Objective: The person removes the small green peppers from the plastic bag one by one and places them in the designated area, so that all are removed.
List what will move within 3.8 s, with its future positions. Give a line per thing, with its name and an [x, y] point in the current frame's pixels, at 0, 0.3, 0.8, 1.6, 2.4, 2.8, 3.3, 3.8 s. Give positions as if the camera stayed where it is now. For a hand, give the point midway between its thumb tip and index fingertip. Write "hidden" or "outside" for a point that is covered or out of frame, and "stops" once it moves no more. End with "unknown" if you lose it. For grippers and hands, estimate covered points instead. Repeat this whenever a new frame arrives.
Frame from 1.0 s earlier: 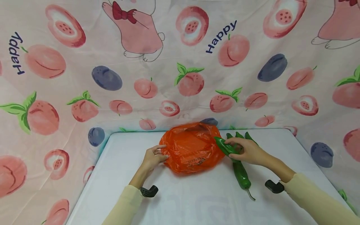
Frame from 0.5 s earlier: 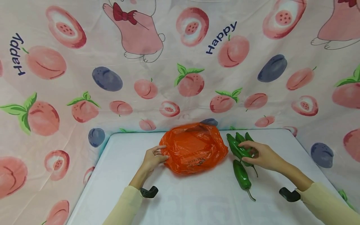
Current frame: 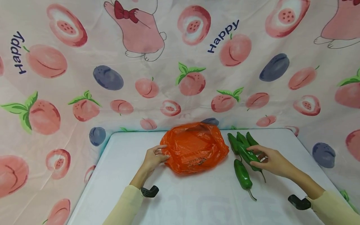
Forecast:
green pepper: [250, 158] [252, 161] [254, 163] [257, 170] [259, 175] stops
right hand: [249, 157] [251, 159] [253, 162] [257, 168] [259, 173] stops

